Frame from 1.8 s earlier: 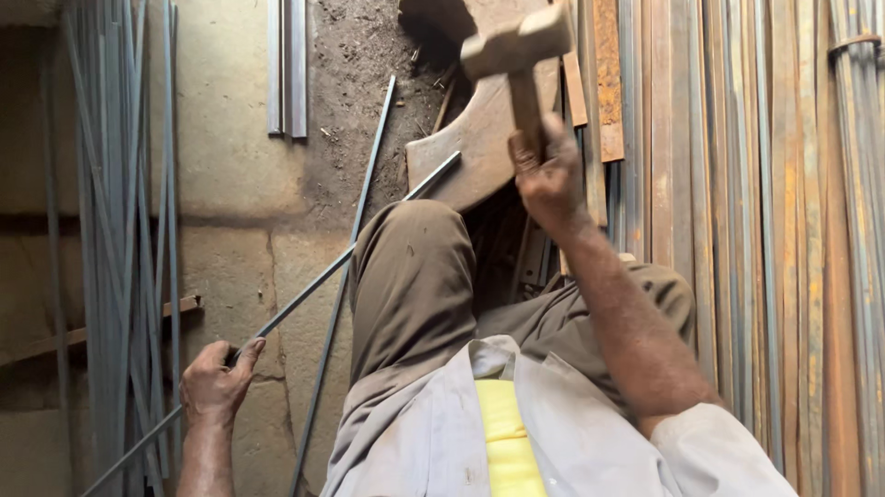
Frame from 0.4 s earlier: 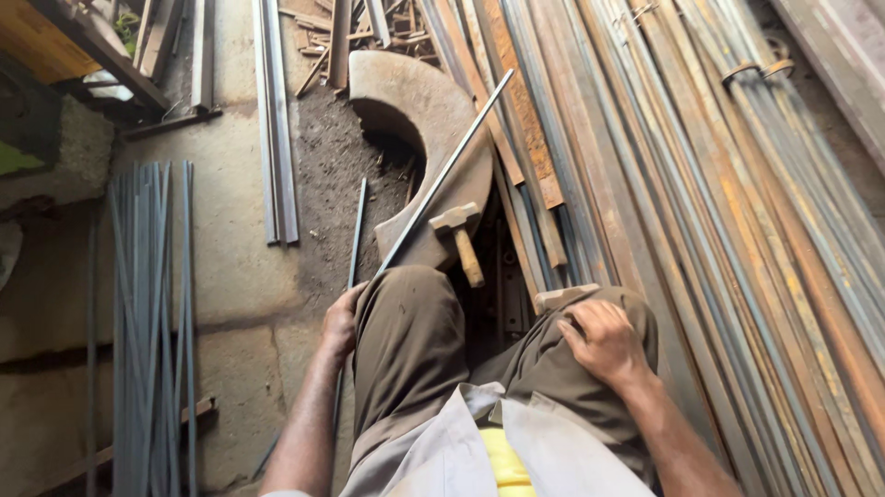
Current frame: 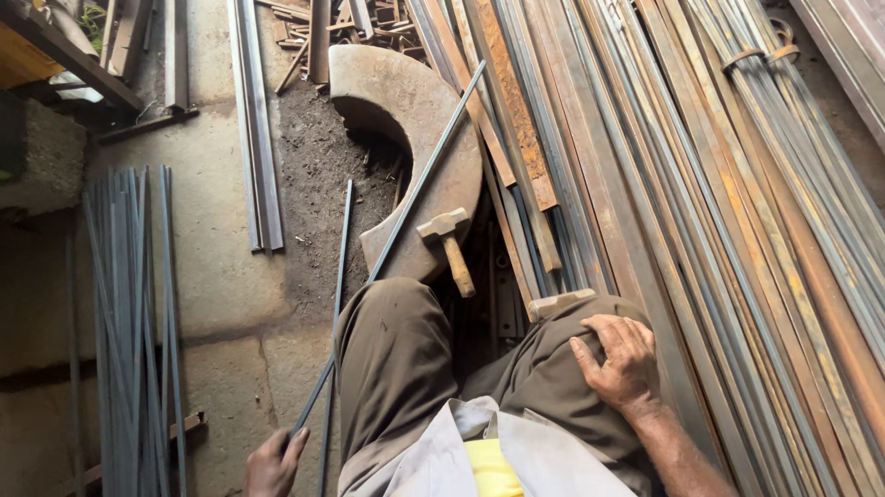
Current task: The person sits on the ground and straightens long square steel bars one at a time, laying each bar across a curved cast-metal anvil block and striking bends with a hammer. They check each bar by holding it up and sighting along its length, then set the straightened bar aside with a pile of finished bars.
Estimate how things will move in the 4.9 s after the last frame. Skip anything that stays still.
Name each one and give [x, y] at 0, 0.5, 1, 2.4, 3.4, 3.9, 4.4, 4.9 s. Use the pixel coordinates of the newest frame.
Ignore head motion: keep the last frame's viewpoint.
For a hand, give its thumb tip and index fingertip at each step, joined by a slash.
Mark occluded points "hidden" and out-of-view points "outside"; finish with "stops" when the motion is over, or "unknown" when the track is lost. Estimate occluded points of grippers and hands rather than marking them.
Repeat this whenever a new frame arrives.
long square steel bar: [376, 271] [392, 241] [401, 243] [530, 121] [550, 113] [466, 165] [370, 281] [379, 287]
wooden-handled hammer: [451, 246] [451, 246] [451, 246] [451, 246] [451, 246] [451, 246] [466, 247] [446, 187]
left hand: [308, 424]/[298, 423] [351, 339]/[349, 330] [356, 333]/[356, 327] [540, 199]/[565, 205] [557, 165]/[571, 187] [450, 199]/[452, 211] [316, 358]/[311, 371] [323, 367]/[325, 374]
right hand: [575, 341]/[587, 323] [575, 341]/[583, 325] [581, 340]/[588, 327] [613, 279]/[546, 293] [619, 232]/[571, 281] [453, 340]/[451, 352] [475, 279]/[484, 267] [462, 197]/[459, 209]

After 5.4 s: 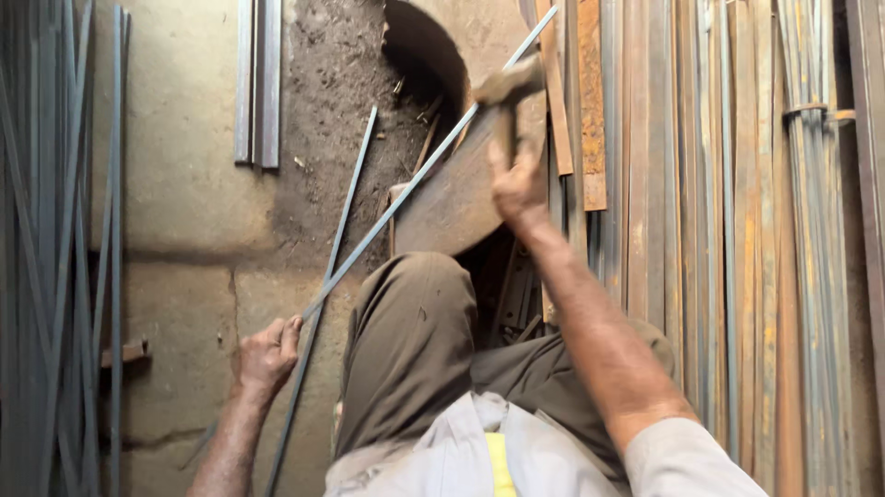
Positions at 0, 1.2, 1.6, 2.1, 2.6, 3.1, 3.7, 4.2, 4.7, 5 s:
long square steel bar: [373, 232] [405, 178] [445, 136] [646, 148] [695, 135] [584, 151] [395, 208] [398, 214] [403, 212] [418, 186]
wooden-handled hammer: [507, 116] [493, 237] [493, 237] [493, 237] [493, 237] [493, 237] [493, 237] [526, 144] [514, 145] [501, 222]
left hand: [298, 326]/[294, 327] [322, 302]/[318, 286] [387, 213]/[377, 209] [615, 178]/[629, 191] [654, 157]/[673, 175] [550, 163]/[551, 179] [278, 352]/[282, 363] [272, 369]/[278, 380] [273, 371]/[277, 377] [316, 327]/[315, 328]
right hand: [493, 149]/[505, 143] [514, 310]/[526, 286] [504, 370]/[511, 355] [651, 361]/[584, 337] [751, 323]/[679, 317] [544, 350]/[515, 354] [478, 256]/[480, 248] [520, 172]/[519, 182] [486, 186]/[501, 186] [474, 236]/[479, 248]

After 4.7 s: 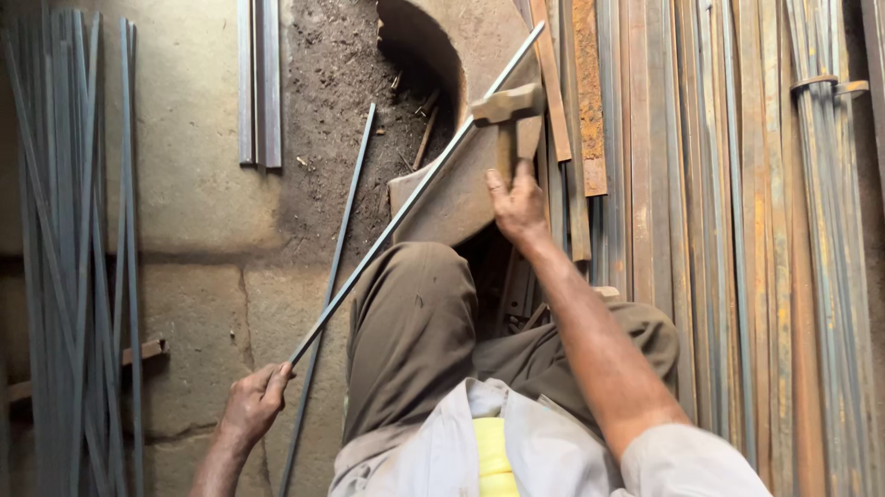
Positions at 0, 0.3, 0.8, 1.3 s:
long square steel bar: [407, 207] [420, 181] [446, 118] [607, 140]
wooden-handled hammer: [506, 133] [496, 210] [515, 228] [515, 228]
left hand: [286, 366]/[290, 372] [325, 322]/[325, 324] [390, 203]/[383, 193] [588, 153]/[603, 162]
right hand: [486, 177]/[501, 176] [477, 228]/[483, 239] [507, 332]/[506, 316] [615, 299]/[556, 293]

